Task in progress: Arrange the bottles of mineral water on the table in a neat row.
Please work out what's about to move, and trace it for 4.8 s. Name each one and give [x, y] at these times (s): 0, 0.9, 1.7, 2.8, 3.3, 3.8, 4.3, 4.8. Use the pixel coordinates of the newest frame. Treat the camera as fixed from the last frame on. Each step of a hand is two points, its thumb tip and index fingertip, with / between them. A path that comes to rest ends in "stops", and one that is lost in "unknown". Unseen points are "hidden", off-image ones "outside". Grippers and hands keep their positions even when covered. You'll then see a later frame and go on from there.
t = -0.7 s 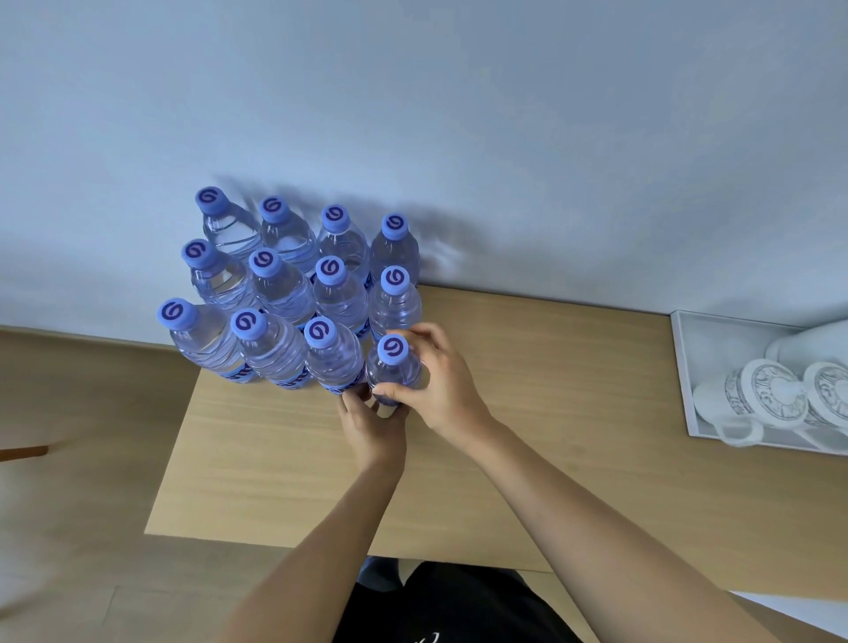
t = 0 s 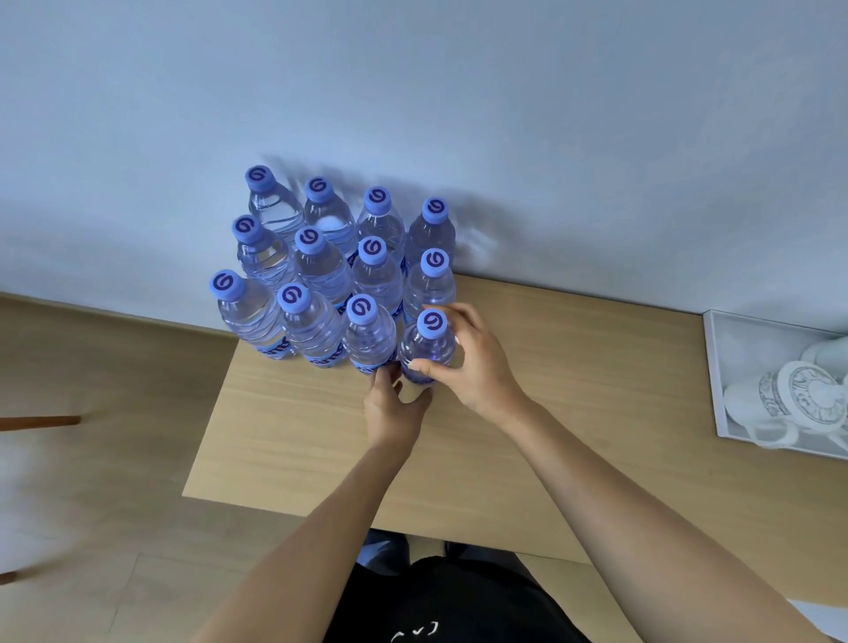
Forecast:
left hand: [430, 389]/[405, 365] [288, 368]/[239, 335] [281, 346]/[253, 305] [249, 293]/[269, 263] [251, 252]/[264, 223] [257, 252]/[277, 226] [209, 218]/[215, 211] [226, 322]/[239, 285]
right hand: [409, 362]/[424, 313] [406, 377]/[444, 333] [404, 376]/[432, 335] [438, 323]/[440, 284] [451, 271]/[455, 246] [446, 271]/[443, 239] [454, 277]/[457, 238] [299, 360]/[303, 339]

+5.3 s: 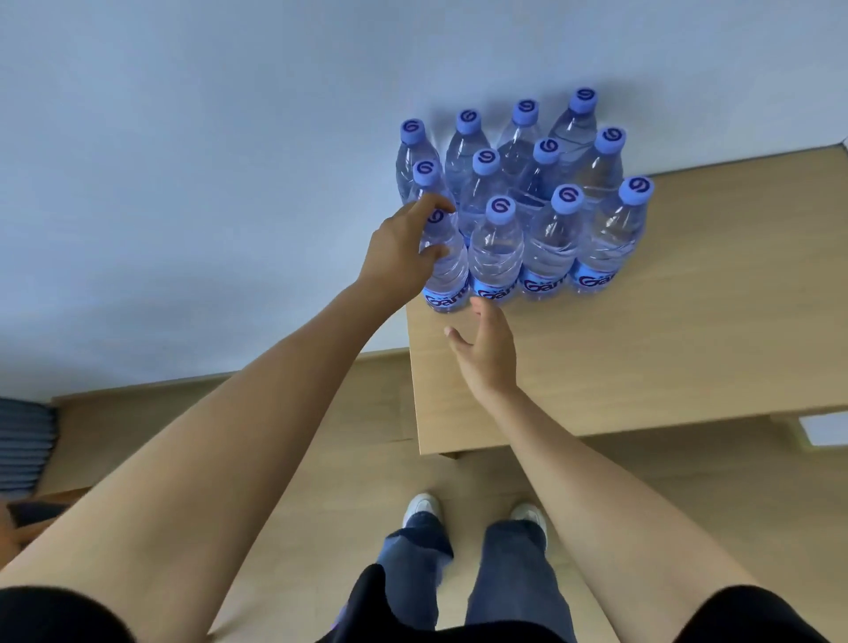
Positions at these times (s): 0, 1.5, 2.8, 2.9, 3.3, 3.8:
clear water bottle with blue cap: [445, 265] [449, 286] stops
clear water bottle with blue cap: [496, 252] [494, 255] [492, 277] stops
left hand: [440, 251]/[446, 215] [505, 236]/[519, 197] [586, 230]/[597, 179] [611, 225]/[619, 163] [640, 209]/[646, 185] [634, 206]/[646, 185]
right hand: [451, 327]/[471, 299] [478, 300]/[511, 292] [544, 288]/[576, 285] [564, 287]/[597, 285] [571, 283]/[611, 260] [569, 284]/[606, 269]

